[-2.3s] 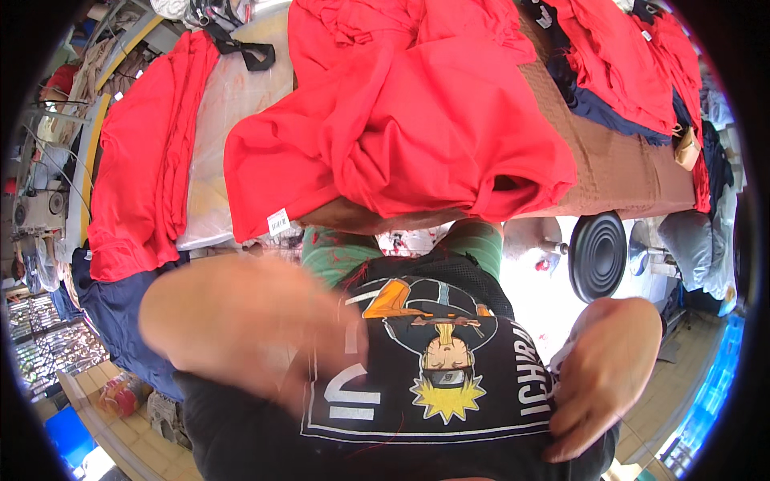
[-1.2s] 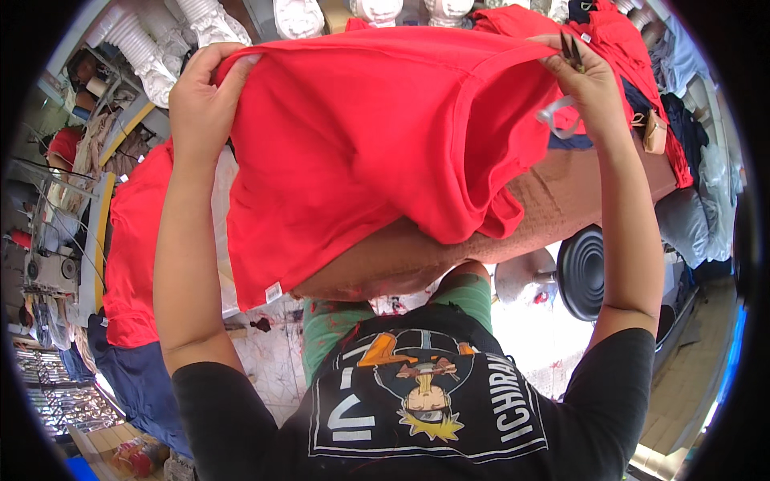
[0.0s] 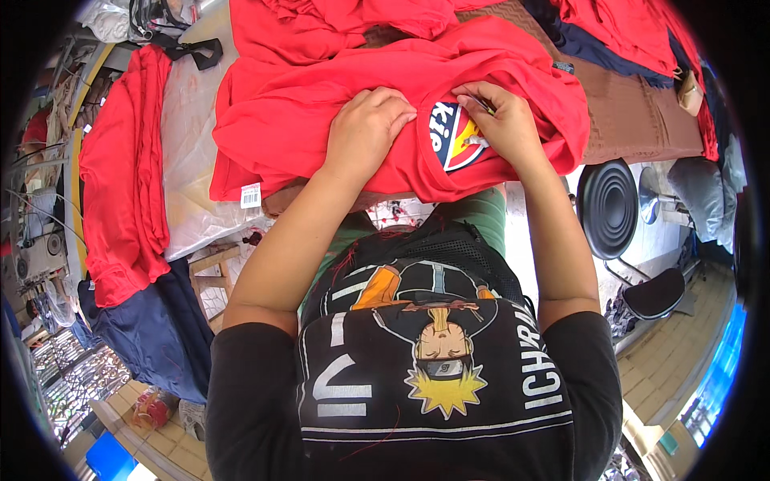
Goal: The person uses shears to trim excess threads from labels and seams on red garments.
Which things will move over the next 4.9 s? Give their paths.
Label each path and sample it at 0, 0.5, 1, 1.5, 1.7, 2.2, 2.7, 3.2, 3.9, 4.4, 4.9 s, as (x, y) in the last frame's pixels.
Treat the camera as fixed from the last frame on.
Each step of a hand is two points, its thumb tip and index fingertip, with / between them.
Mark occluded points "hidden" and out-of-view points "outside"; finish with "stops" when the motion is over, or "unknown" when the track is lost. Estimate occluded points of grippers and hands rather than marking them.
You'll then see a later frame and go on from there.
red sleeveless shirt: (391, 108) (376, 116) (372, 107) (369, 109) (369, 109) (371, 107) (365, 100) (339, 139) (410, 91) (378, 42) (367, 54)
thread snips: (484, 105) (489, 107) (440, 125) (424, 146) (420, 144) (432, 129) (415, 131) (507, 61) hidden (585, 46) (551, 111)
left hand: (407, 118)/(407, 107) (344, 174)/(338, 171) (386, 149)/(381, 137) (391, 162)/(388, 150) (391, 162)/(388, 153) (378, 156)/(376, 146) (376, 134)/(380, 126) (112, 287)/(104, 276) (310, 36)/(326, 22) unknown
right hand: (460, 100)/(458, 89) (469, 110)/(468, 99) (434, 138)/(437, 115) (422, 153)/(420, 139) (419, 152)/(417, 137) (424, 136)/(423, 117) (418, 138)/(415, 122) (476, 59)/(481, 34) unknown

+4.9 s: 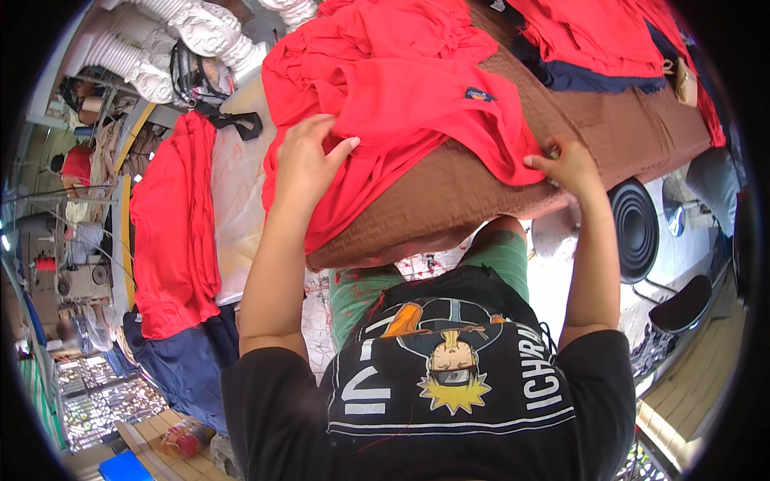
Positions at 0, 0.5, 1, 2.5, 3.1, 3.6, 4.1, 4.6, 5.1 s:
red sleeveless shirt: (385, 126) (389, 124) (379, 143) (383, 139) (385, 146) (368, 132) (372, 139) stops
thread snips: (551, 152) (560, 127) (456, 172) (463, 197) (522, 147) (516, 151) (437, 187) (443, 175) (433, 166)
left hand: (351, 136)/(331, 118) (375, 152)/(387, 131) (405, 196)/(399, 168) (429, 192)/(426, 183) (409, 226)/(405, 192) (353, 171)/(352, 153) (360, 174)/(365, 159) stops
right hand: (537, 154)/(550, 148) (541, 121)/(542, 114) (422, 182)/(426, 179) (452, 208)/(453, 193) (507, 159)/(510, 137) (496, 159)/(499, 141) (405, 192)/(407, 164) (427, 185)/(428, 154) (422, 180)/(420, 156)

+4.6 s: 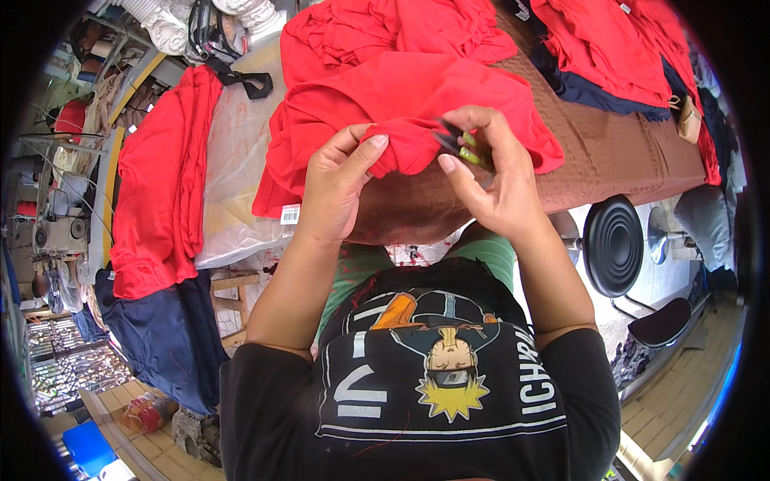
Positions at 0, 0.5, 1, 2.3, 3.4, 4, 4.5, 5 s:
red sleeveless shirt: (391, 108) (393, 106) (381, 116) (383, 189) (306, 64) (82, 133) (160, 181) (160, 181)
thread snips: (463, 147) (455, 137) (562, 93) hidden (578, 14) (532, 45) (498, 71) (517, 119)
red shirt with small hem label: hidden hidden hidden hidden hidden hidden (383, 37) (433, 28)
left hand: (377, 135)/(386, 125) (374, 136)/(384, 127) (275, 88)/(272, 77) (82, 211)/(100, 193) (102, 112)/(106, 85) (24, 246)/(24, 235) (291, 161)/(267, 139) (423, 35)/(414, 21)
right hand: (445, 154)/(453, 124) (442, 149)/(445, 125) (547, 98)/(558, 90) (689, 147)/(681, 135) outside unknown

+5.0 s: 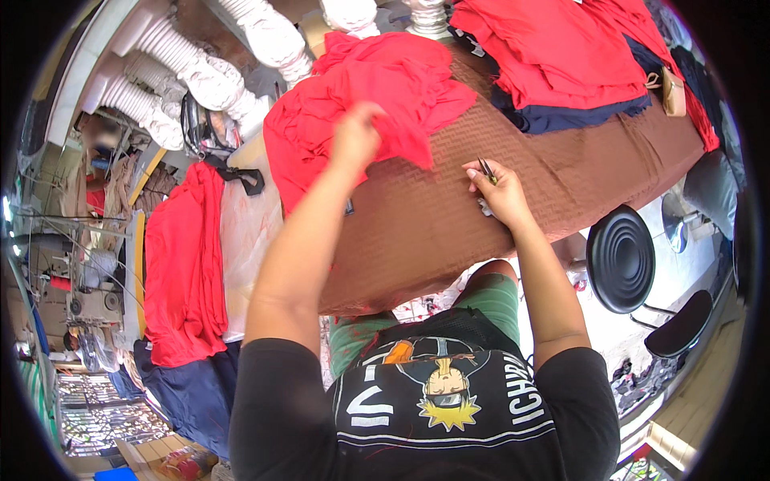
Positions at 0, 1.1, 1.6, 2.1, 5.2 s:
thread snips: (488, 172) (418, 55) (462, 67) (515, 119) hidden
red shirt with small hem label: (391, 102) (250, 82) (283, 149) (395, 119) (366, 183)
left hand: (381, 114)/(372, 100) (93, 66)/(101, 54) outside (164, 96)/(184, 82) unknown
right hand: (469, 171)/(466, 169) (401, 49)/(420, 55) (444, 84)/(446, 81) (483, 122)/(482, 104) outside

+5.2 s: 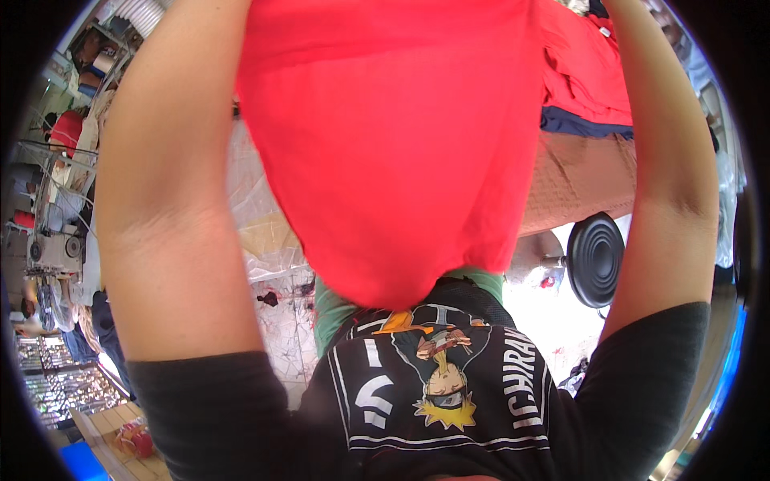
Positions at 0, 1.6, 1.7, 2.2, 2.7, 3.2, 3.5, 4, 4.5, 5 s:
thread snips: hidden (452, 187) (437, 190) (439, 192) (439, 193) (376, 210) (359, 223) (358, 224) (347, 217) (399, 240)
red shirt with small hem label: (391, 138) (401, 179) (401, 179) (401, 179) (401, 179) (398, 170) (396, 174) (391, 178) stops
right hand: outside (432, 198)/(442, 185) (421, 201)/(430, 188) (423, 198)/(431, 191) (424, 200)/(430, 191) (374, 218)/(369, 204) (360, 230)/(355, 220) (360, 230)/(353, 220) (351, 222)/(347, 213) (402, 241)/(392, 231)

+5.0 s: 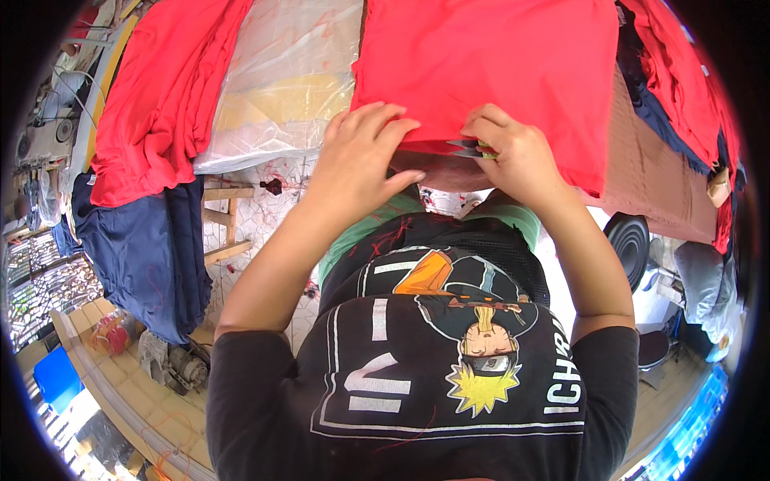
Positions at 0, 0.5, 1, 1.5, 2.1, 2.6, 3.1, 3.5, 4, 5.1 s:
thread snips: (474, 149) (612, 97) (611, 97) (478, 100) (473, 110) (476, 112) (498, 73) (516, 141) (515, 123) (535, 121)
red shirt with small hem label: (487, 75) (490, 66) (490, 74) (492, 73) (490, 74) (490, 73) (490, 74) (487, 83) (492, 72) (471, 45)
left hand: (408, 161)/(410, 124) (345, 63)/(357, 28) (371, 65)/(367, 57) (425, 116)/(428, 99) (429, 104)/(425, 101) (432, 101)/(431, 101) (300, 72)/(318, 76) (377, 164)/(379, 151) (468, 142)/(465, 120) (509, 102)/(513, 90)
right hand: (476, 152)/(470, 136) (586, 97)/(578, 70) (585, 83)/(601, 84) (469, 107)/(472, 90) (467, 115)/(466, 103) (468, 118)/(466, 105) (485, 79)/(488, 60) (503, 148)/(502, 133) (512, 117)/(520, 101) (524, 126)/(538, 103)

